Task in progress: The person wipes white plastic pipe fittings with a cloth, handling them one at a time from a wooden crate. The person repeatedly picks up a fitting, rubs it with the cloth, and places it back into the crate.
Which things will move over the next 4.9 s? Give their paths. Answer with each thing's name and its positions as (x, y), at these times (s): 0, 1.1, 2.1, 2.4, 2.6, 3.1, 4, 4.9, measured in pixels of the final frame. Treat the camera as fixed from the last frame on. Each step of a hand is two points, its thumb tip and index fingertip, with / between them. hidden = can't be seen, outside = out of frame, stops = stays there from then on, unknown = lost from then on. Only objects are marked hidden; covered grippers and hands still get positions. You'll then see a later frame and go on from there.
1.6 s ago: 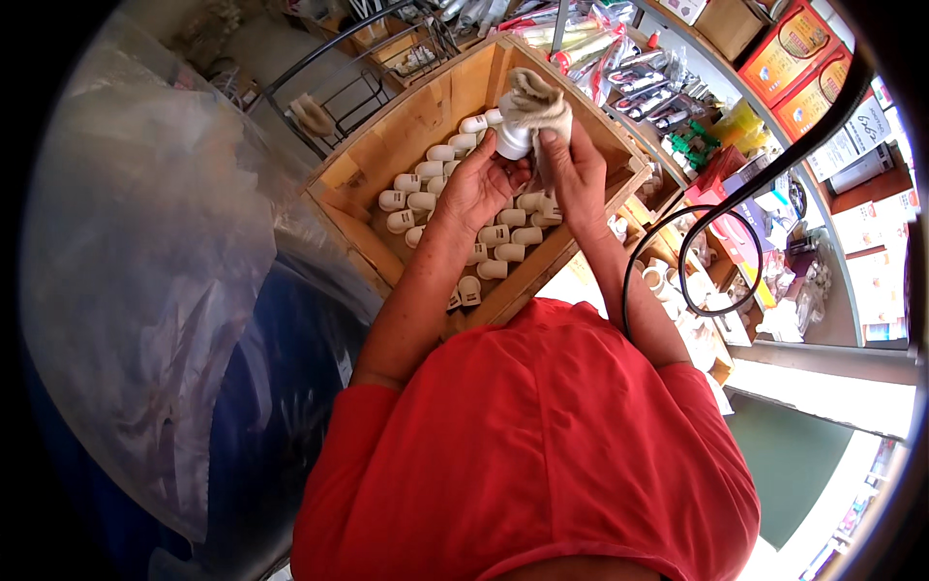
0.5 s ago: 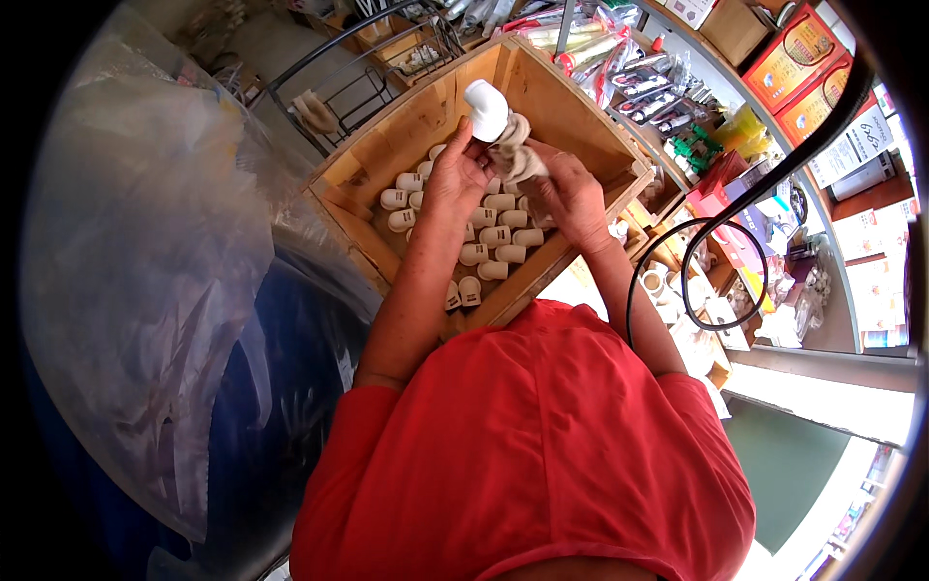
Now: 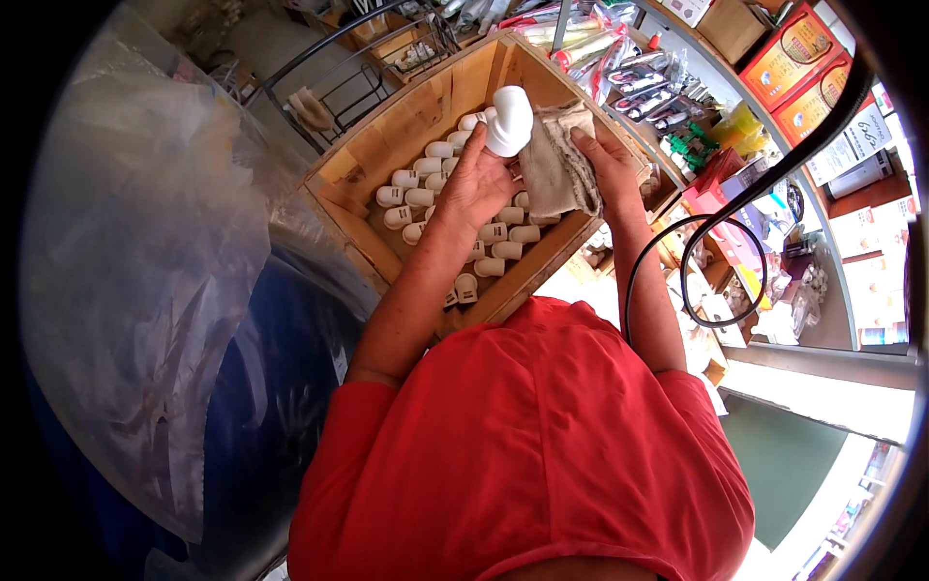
white plastic elbow pipe fitting: (508, 119) (519, 123) (556, 175) (559, 174) (576, 177) (618, 143) (582, 180) (583, 188)
beige wiping cloth: (560, 161) (545, 160) (510, 143) (509, 148) (521, 166) (516, 140) (539, 160) (522, 161)
left hand: (476, 125)/(518, 123) (487, 127)/(515, 128) (500, 139)/(494, 122) (485, 121)/(483, 110) (512, 141)/(506, 135) (490, 132)/(496, 117) (539, 161)/(532, 131) (510, 140)/(503, 127)
right hand: (578, 132)/(565, 127) (551, 161)/(561, 137) (572, 158)/(551, 154) (567, 170)/(554, 157) (575, 175)/(564, 153) (624, 133)/(609, 113) (561, 163)/(561, 147) (560, 160)/(559, 151)

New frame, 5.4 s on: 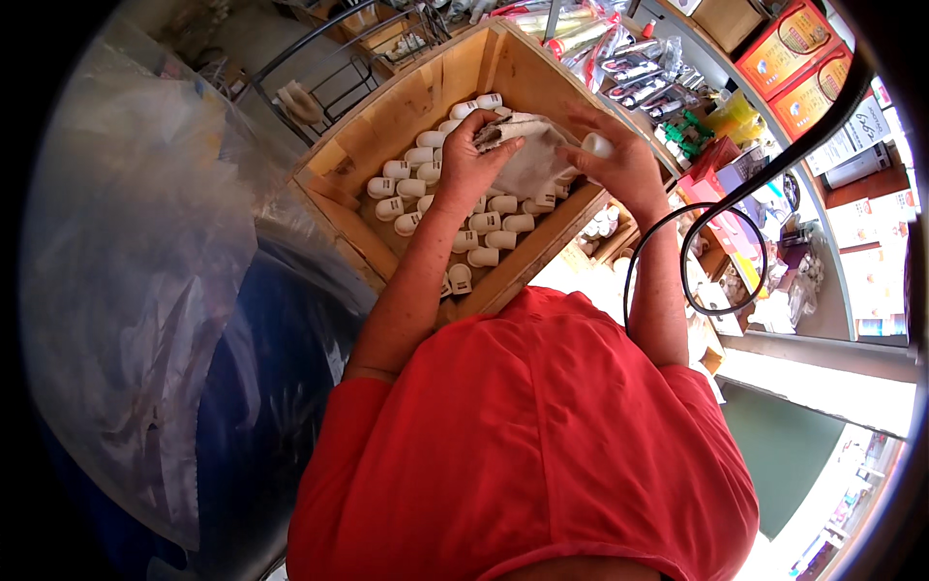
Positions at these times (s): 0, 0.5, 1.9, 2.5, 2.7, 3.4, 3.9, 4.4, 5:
white plastic elbow pipe fitting: (595, 148) (572, 153) (615, 152) (579, 130) (586, 131) (542, 143) (543, 142) (570, 139) (533, 133)
beige wiping cloth: (525, 154) (525, 160) (526, 172) (532, 191) (530, 182) (522, 183) (521, 182) (525, 173) (516, 168)
left hand: (520, 141)/(506, 124) (531, 157)/(518, 140) (528, 147)/(523, 143) (542, 172)/(547, 162) (533, 161)/(537, 152) (521, 157)/(526, 137) (531, 147)/(534, 139) (530, 163)/(531, 135) (525, 137)/(519, 120)
right hand: (569, 153)/(579, 108) (550, 160)/(549, 121) (626, 109)/(608, 117) (565, 109)/(568, 114) (586, 94)/(585, 101) (542, 133)/(553, 124) (547, 154)/(553, 118) (576, 143)/(584, 116) (549, 150)/(552, 127)

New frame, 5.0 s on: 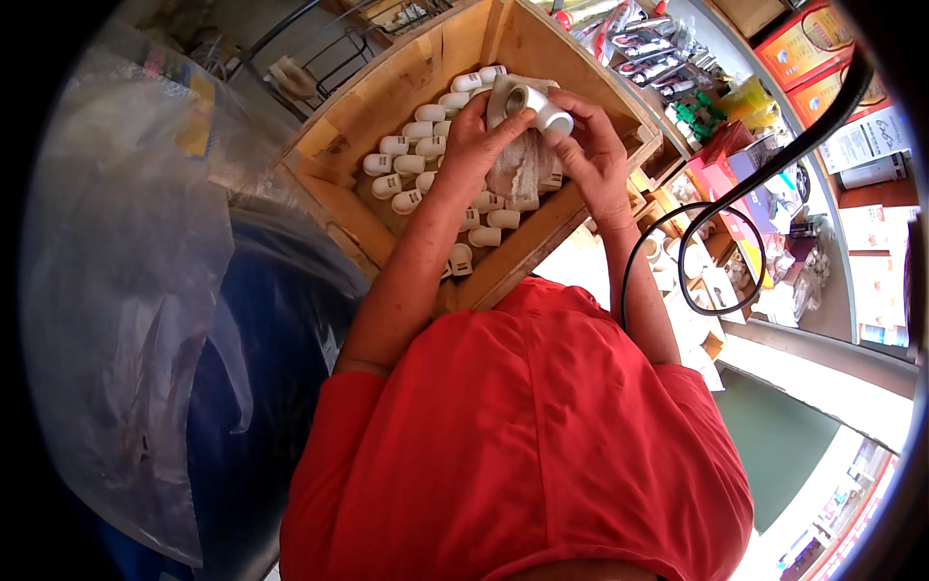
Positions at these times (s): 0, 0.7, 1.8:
white plastic elbow pipe fitting: (539, 110) (547, 116) (558, 124)
beige wiping cloth: (520, 148) (523, 152) (534, 107)
left hand: (529, 115)/(524, 96) (536, 143)/(528, 103) (554, 146)/(534, 91)
right hand: (556, 130)/(559, 105) (562, 127)/(563, 105) (587, 112)/(562, 116)

